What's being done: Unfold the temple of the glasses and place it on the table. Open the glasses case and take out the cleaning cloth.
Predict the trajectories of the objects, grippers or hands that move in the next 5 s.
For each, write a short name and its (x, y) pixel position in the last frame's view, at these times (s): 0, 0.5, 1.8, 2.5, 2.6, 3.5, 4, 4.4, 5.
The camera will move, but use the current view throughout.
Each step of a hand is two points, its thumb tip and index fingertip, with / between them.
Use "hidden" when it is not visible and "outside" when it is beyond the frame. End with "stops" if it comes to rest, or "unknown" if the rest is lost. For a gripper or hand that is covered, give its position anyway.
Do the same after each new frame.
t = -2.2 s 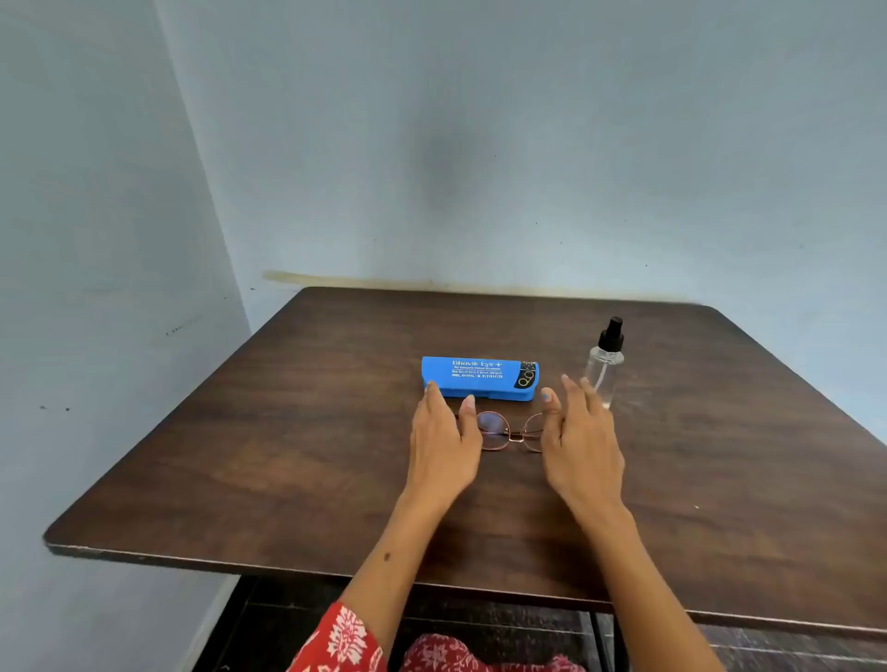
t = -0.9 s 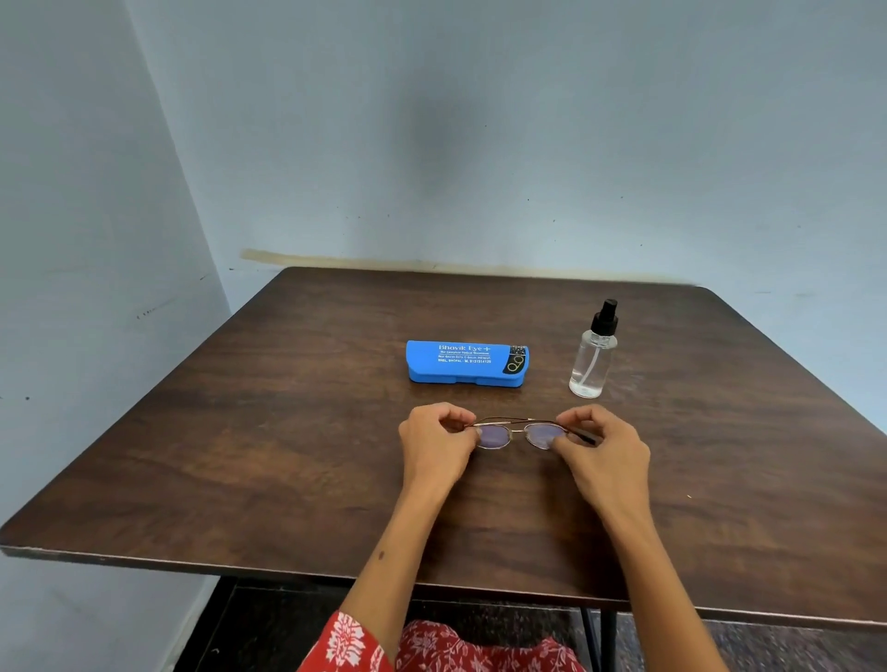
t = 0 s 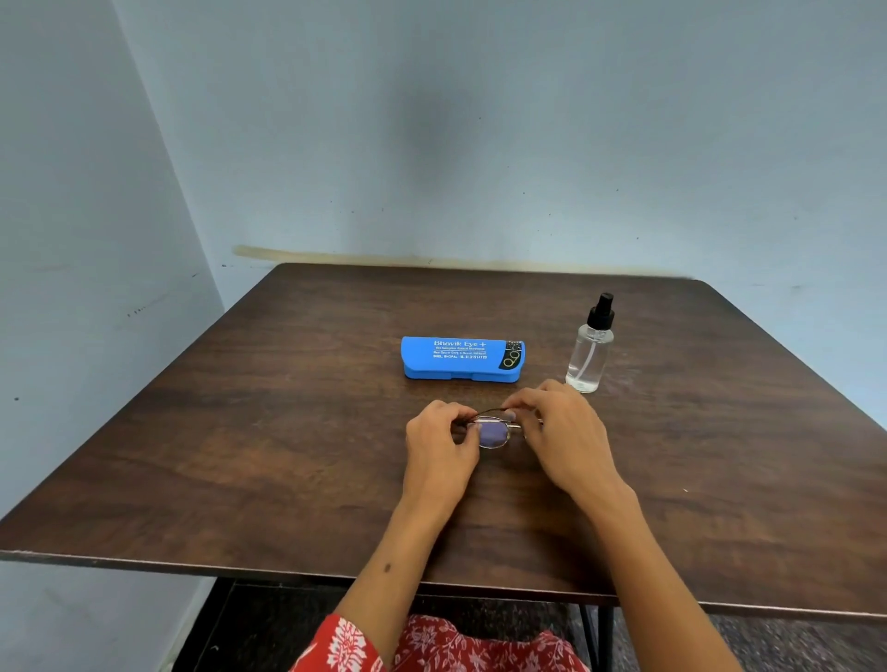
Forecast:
metal-framed glasses: (513, 427) (518, 428) (544, 436) stops
blue glasses case: (463, 359) (463, 359) (463, 359) (463, 359) (463, 359) (421, 366) (423, 366) (422, 359) (421, 349)
left hand: (475, 423)/(477, 413) (477, 423)/(480, 413) (492, 417)/(491, 414) (414, 387)/(390, 335) (418, 392)/(388, 337) (395, 387)/(377, 342) (391, 389)/(375, 340) (398, 394)/(377, 338) (400, 391)/(370, 332)
right hand: (511, 403)/(503, 399) (600, 381)/(591, 379) (627, 387)/(617, 378) (415, 376)/(406, 336) (426, 372)/(423, 322) (406, 373)/(418, 338) (409, 377)/(413, 343) (417, 348)/(412, 338) (419, 311)/(420, 308)

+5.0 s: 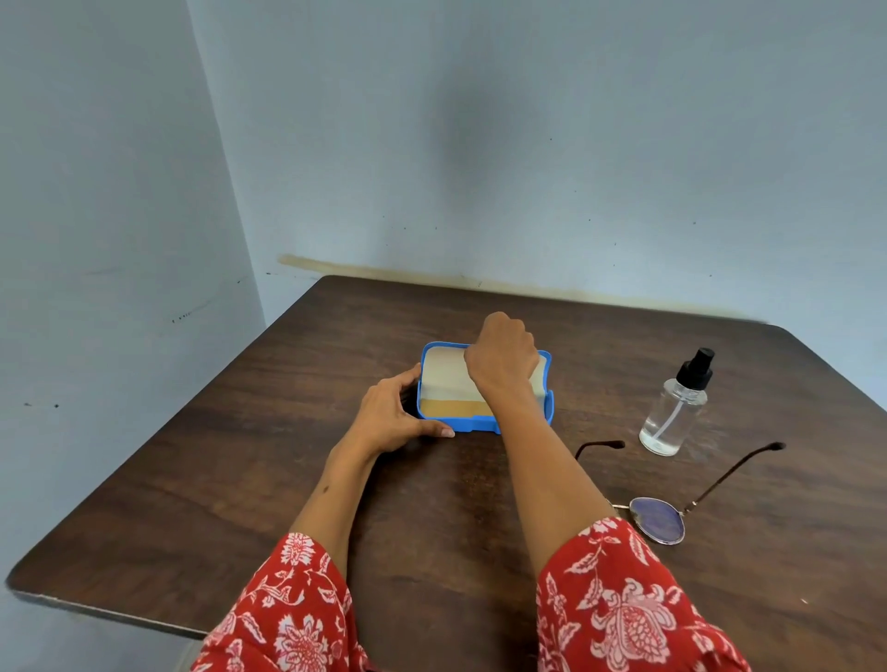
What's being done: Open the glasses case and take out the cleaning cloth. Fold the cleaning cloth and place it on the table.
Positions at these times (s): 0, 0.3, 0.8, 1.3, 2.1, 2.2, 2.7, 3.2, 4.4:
yellow cleaning cloth: (464, 409) (464, 409) (464, 409) (464, 409) (532, 391) (537, 405) (614, 593) outside outside
left hand: (453, 433)/(422, 362) (452, 433)/(418, 364) (451, 433)/(418, 362) (453, 432)/(418, 361) (447, 431)/(404, 354) (436, 422)/(402, 348) (553, 532)/(553, 499) (602, 658)/(610, 632) (574, 618)/(570, 563)
right hand: (482, 347)/(483, 344) (498, 381)/(501, 371) (509, 403)/(517, 389) (514, 399)/(522, 389) (546, 311)/(525, 301) (550, 303)/(527, 298) (551, 395)/(521, 391) (578, 469)/(568, 444) (599, 602)/(592, 556)

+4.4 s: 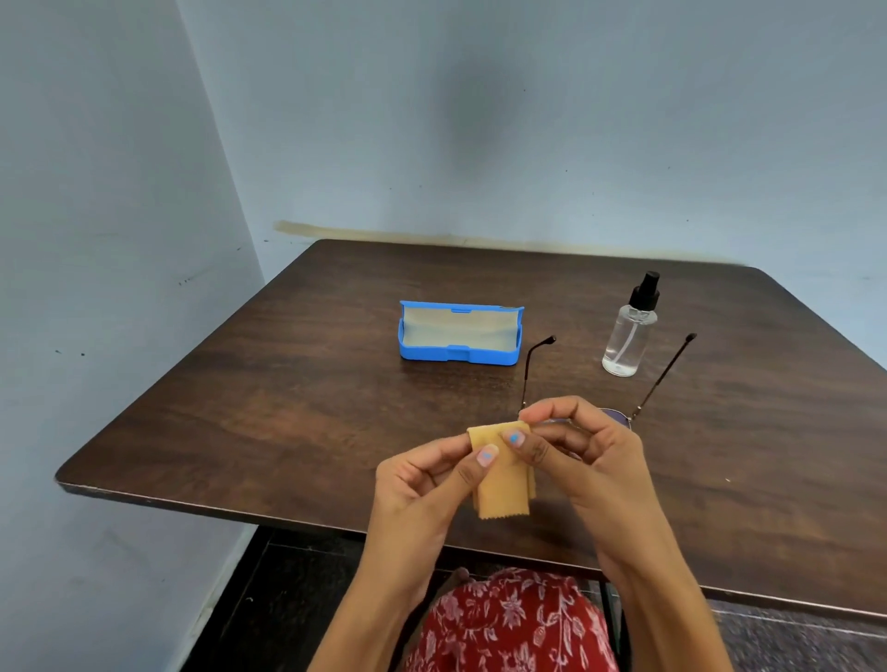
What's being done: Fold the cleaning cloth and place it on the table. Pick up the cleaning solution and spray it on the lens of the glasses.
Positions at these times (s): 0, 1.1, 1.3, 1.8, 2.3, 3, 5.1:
clear spray bottle with black nozzle: (632, 327) (632, 327) (632, 327) (632, 327) (632, 327) (632, 327) (695, 421)
left hand: (496, 458)/(501, 427) (492, 473)/(482, 431) (486, 473)/(462, 437) (470, 449)/(483, 444) (486, 473)/(494, 455) (481, 463)/(501, 442) (657, 440)/(664, 428)
right hand: (515, 444)/(517, 419) (506, 463)/(503, 439) (512, 471)/(503, 430) (519, 463)/(507, 467) (496, 476)/(490, 464) (502, 472)/(487, 457) (667, 452)/(682, 412)

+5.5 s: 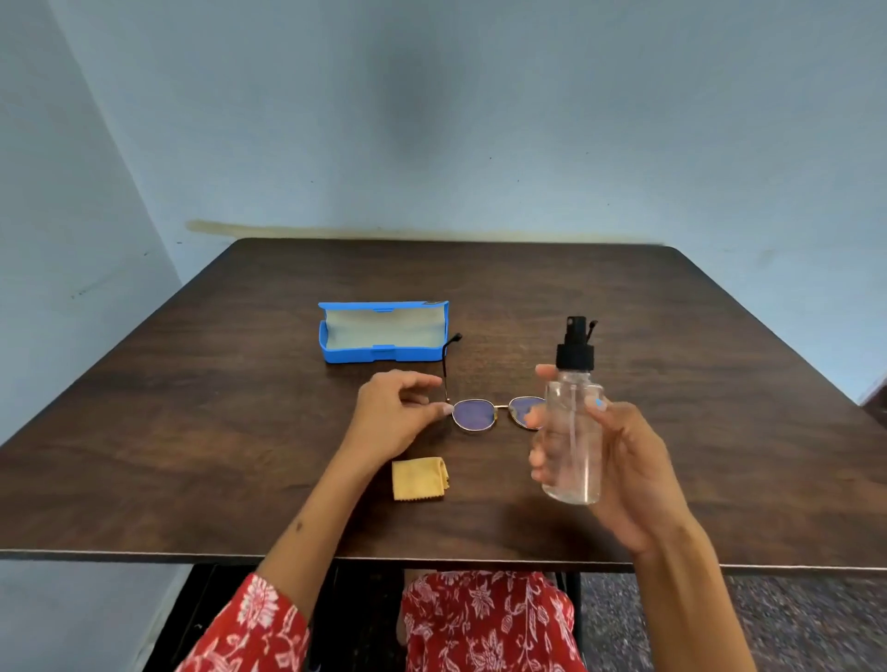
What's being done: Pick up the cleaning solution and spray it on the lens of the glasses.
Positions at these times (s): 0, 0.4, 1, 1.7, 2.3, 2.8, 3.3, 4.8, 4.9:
metal-framed glasses: (502, 406) (505, 403) (476, 332) (460, 338) (454, 327) (460, 325) (452, 323) (443, 323) (444, 326)
clear spray bottle with black nozzle: (574, 416) (571, 418) (486, 352) (478, 354) (481, 362) (472, 364) (515, 356) (560, 317) (560, 317)
left hand: (453, 406)/(442, 377) (460, 397)/(465, 390) (435, 344)/(431, 334) (418, 340)/(416, 330) (418, 333)/(413, 323) (422, 331)/(418, 322) (413, 327)/(409, 317) (400, 327)/(394, 316) (401, 326)/(395, 316)
right hand: (583, 408)/(527, 376) (553, 399)/(560, 331) (477, 374)/(455, 297) (463, 382)/(451, 302) (470, 380)/(453, 308) (465, 376)/(448, 312) (511, 368)/(497, 298) (543, 331)/(599, 299) (527, 338)/(561, 313)

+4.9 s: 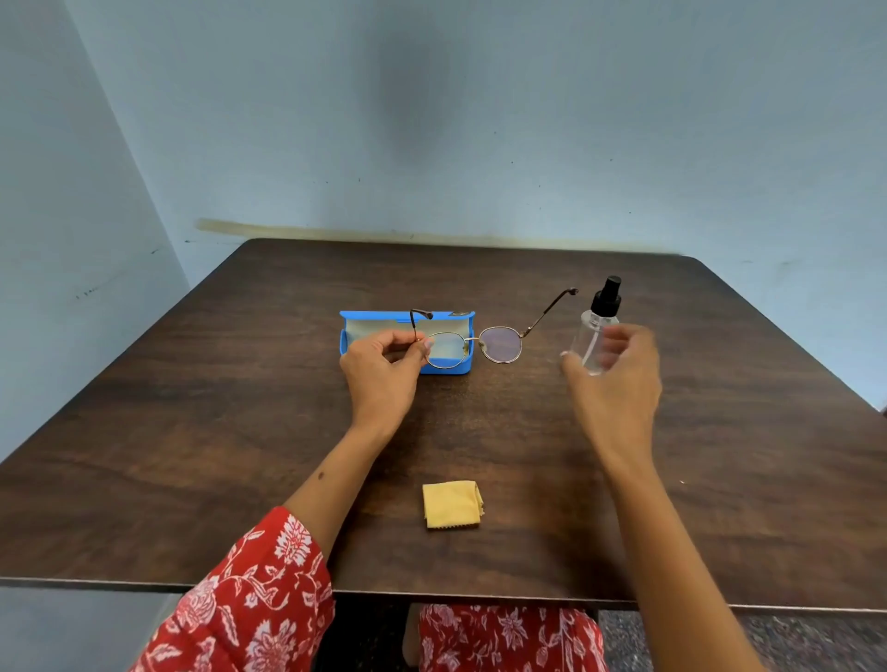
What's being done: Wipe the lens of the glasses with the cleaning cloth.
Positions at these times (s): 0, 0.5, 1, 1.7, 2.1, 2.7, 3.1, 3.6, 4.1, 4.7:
metal-framed glasses: (475, 339) (480, 348) (476, 365) (478, 360) (474, 356) (470, 358) (471, 358) (468, 353) stops
yellow cleaning cloth: (453, 504) (451, 506) (467, 362) (448, 370) (444, 376) (441, 376) (440, 378) (441, 369) (445, 366) (446, 360)
left hand: (428, 339)/(421, 327) (438, 346)/(439, 338) (432, 364)/(432, 359) (433, 363)/(430, 352) (429, 359)/(425, 349) (426, 360)/(424, 351) (427, 363)/(425, 353) (422, 359)/(422, 349) stops
right hand: (563, 355)/(600, 329) (437, 515)/(452, 492) (466, 371)/(459, 356) (457, 397)/(447, 377) (455, 401)/(445, 386) (453, 410)/(442, 387) (452, 409)/(443, 389) (456, 404)/(444, 381) (458, 401)/(448, 380) (459, 395)/(448, 368)

